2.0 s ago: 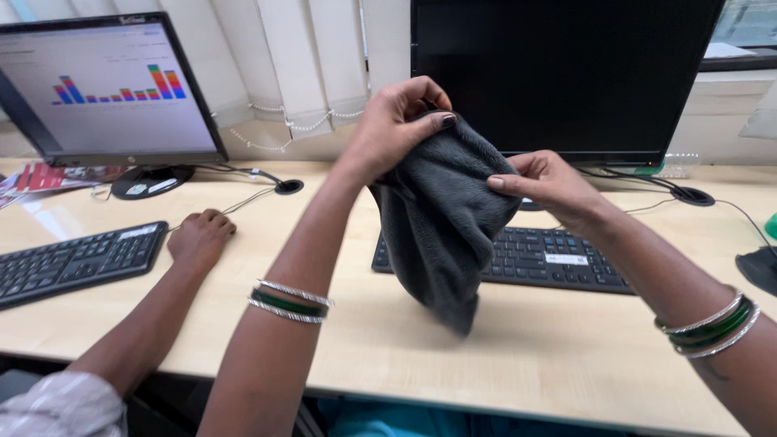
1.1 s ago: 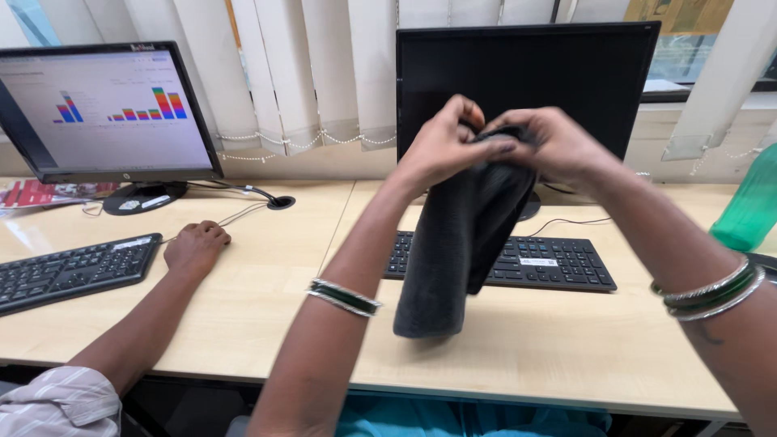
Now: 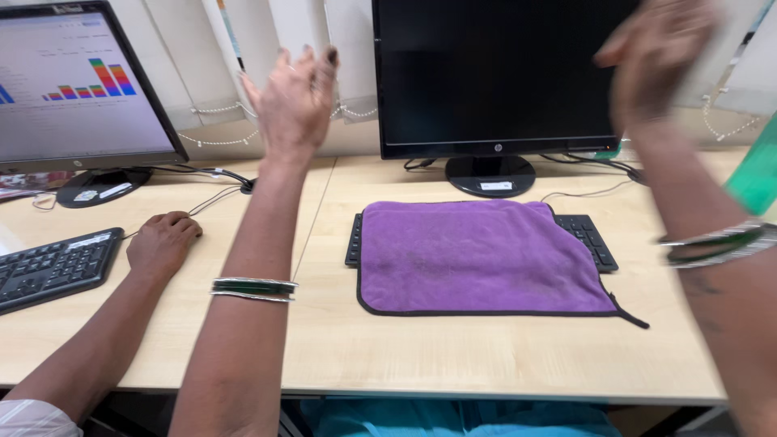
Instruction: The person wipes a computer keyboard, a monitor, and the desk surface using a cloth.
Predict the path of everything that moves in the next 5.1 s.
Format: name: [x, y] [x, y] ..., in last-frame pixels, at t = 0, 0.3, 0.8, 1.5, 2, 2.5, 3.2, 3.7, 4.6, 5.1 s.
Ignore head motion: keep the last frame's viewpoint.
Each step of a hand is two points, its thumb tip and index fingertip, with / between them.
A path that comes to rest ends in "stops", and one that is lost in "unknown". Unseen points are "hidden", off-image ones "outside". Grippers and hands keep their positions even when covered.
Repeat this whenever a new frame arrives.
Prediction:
purple and grey cloth: [480, 259] [496, 258] [515, 260] [617, 263] [576, 271] [564, 275] [497, 267] [606, 267] [575, 288] [515, 263]
left hand: [333, 58]/[329, 59] [395, 206]/[383, 188] [412, 229]/[391, 210] [402, 220]/[383, 205] [404, 221]/[386, 207] [413, 278]/[378, 219] [409, 280]/[370, 214] [406, 257]/[371, 217] [412, 242]/[385, 221] [363, 214]/[360, 215]
right hand: outside/[609, 9] [412, 202]/[411, 207] [428, 255]/[431, 223] [538, 246]/[548, 218] [439, 261]/[451, 225] [466, 230]/[475, 220] [433, 272]/[419, 249] [570, 232]/[579, 210] [503, 238]/[508, 218] [436, 222]/[430, 214]

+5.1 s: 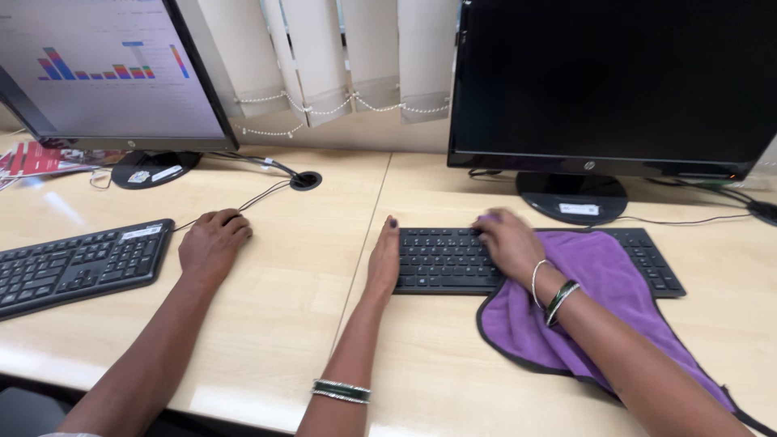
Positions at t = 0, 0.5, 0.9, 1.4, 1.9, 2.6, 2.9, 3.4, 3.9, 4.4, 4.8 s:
purple and grey cloth: [577, 303] [512, 263] [521, 275] [503, 274] [592, 295] [572, 289] [565, 296] [549, 303] [549, 293] [709, 321] [711, 314]
black keyboard: [534, 261] [534, 261] [534, 261] [534, 261] [534, 261] [534, 261] [534, 261] [534, 261] [534, 261] [534, 261] [537, 224]
left hand: [392, 221]/[386, 218] [417, 223]/[381, 204] [394, 249]/[389, 228] [389, 242]/[383, 229] [385, 236]/[384, 221] [383, 241]/[382, 223] [385, 239]/[385, 221] [389, 238]/[388, 221] [391, 237]/[389, 221] [379, 234]/[376, 225] [380, 227]/[372, 200]
right hand: [478, 237]/[471, 225] [413, 229]/[402, 222] [407, 233]/[407, 229] [408, 233]/[402, 231] [582, 233]/[578, 232] [453, 244]/[460, 241] [441, 242]/[444, 240] [413, 249]/[413, 248] [419, 277]/[423, 271] [624, 242]/[634, 236] [656, 226]/[656, 208]

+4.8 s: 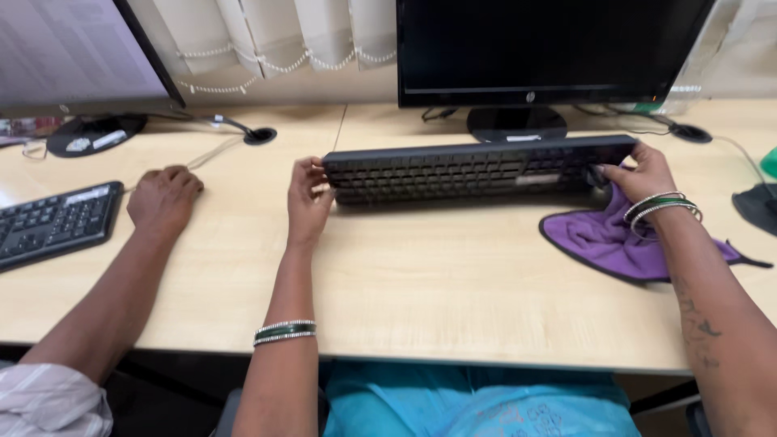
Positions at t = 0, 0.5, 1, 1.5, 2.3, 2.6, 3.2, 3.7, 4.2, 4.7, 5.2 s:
purple and grey cloth: [625, 237] [625, 237] [625, 237] [625, 237] [625, 237] [625, 237] [625, 237] [625, 237] [625, 237] [617, 226] [473, 167]
black keyboard: [480, 171] [465, 194] [463, 206] [464, 202] [452, 193] [450, 191] [470, 192] [477, 200] [470, 203] [455, 98] outside
left hand: [340, 191]/[330, 165] [330, 188]/[349, 177] [319, 190]/[335, 184] [319, 184]/[332, 178] [325, 184]/[341, 174] [326, 181]/[340, 173] [338, 193]/[352, 181] [340, 198]/[355, 184] [341, 204]/[354, 190] [373, 90]/[371, 82] [315, 70]/[318, 68]
right hand: [596, 170]/[597, 155] [605, 188]/[580, 170] [616, 185]/[613, 180] [617, 175]/[615, 168] [596, 181]/[569, 164] [597, 181]/[569, 164] [603, 183]/[582, 166] [610, 191]/[585, 170] [605, 196]/[585, 175] [576, 206]/[613, 188] [443, 174]/[456, 154]

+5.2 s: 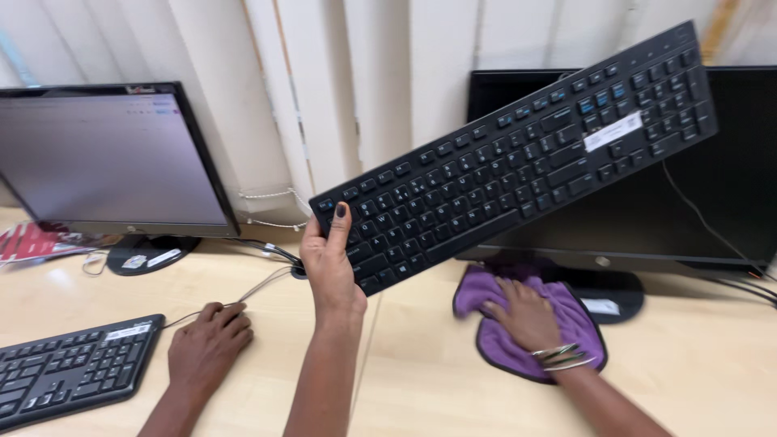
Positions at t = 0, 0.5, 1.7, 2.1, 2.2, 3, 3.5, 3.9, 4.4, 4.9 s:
purple and grey cloth: [528, 322] [422, 276] [385, 427] [500, 394] [527, 368] [633, 334] [565, 337] [495, 341] [683, 388] [764, 427]
black keyboard: [516, 164] [460, 148] [467, 247] [497, 258] [539, 250] [542, 217] [509, 214] [516, 222] [542, 273] [597, 305]
left hand: [342, 209]/[346, 203] [340, 199]/[344, 195] [265, 297]/[269, 282] [339, 263]/[347, 260] [367, 264]/[373, 262] [382, 249]/[388, 246] [367, 239]/[375, 235] [361, 245]/[369, 241] [392, 268]/[398, 270] [468, 272]/[477, 278]
right hand: [482, 305]/[499, 277] [360, 251]/[372, 223] [304, 417]/[306, 376] [449, 337]/[445, 310] [504, 307]/[509, 282] [605, 270]/[613, 271] [474, 287]/[474, 269] [386, 318]/[387, 292] [597, 360]/[609, 323] [754, 362]/[717, 362]

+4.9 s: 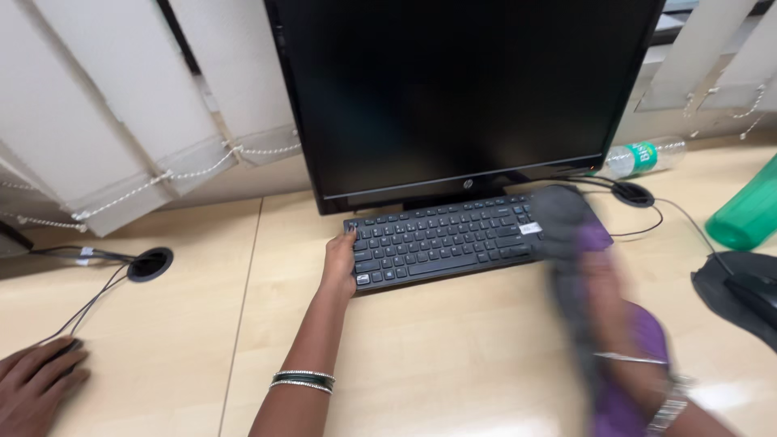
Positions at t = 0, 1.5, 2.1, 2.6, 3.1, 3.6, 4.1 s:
purple and grey cloth: [601, 310] [641, 155] [378, 73] [519, 185] [342, 58] [384, 82] [579, 68]
black keyboard: [467, 238] [483, 246] stops
left hand: [351, 232]/[363, 235] [290, 231]/[306, 218] [291, 242]/[321, 221] [294, 234]/[324, 215] [299, 236]/[325, 213] [290, 235]/[317, 217] [289, 235]/[319, 220]
right hand: [591, 256]/[567, 262] [688, 115]/[694, 111] [363, 81]/[363, 49] [497, 155]/[520, 136] [284, 74]/[271, 34] [374, 97]/[368, 53] [535, 50]/[541, 54]

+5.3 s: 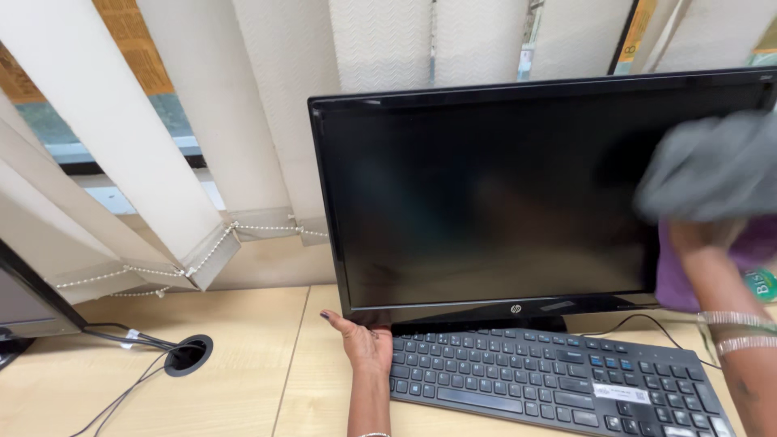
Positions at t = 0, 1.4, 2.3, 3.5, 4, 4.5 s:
purple and grey cloth: [716, 200] [504, 244] [683, 206] [709, 368] [668, 321] [496, 425]
black keyboard: [552, 382] [552, 382] [552, 382] [562, 359] [508, 334] [515, 337]
left hand: [321, 313]/[357, 290] [319, 290]/[345, 272] [316, 295]/[346, 280] [418, 346]/[377, 296] [413, 364]/[372, 316] [398, 355]/[379, 320]
right hand: [651, 176]/[680, 146] [455, 251]/[474, 232] [639, 186]/[672, 173] [704, 378]/[705, 349] [615, 343]/[634, 325] outside

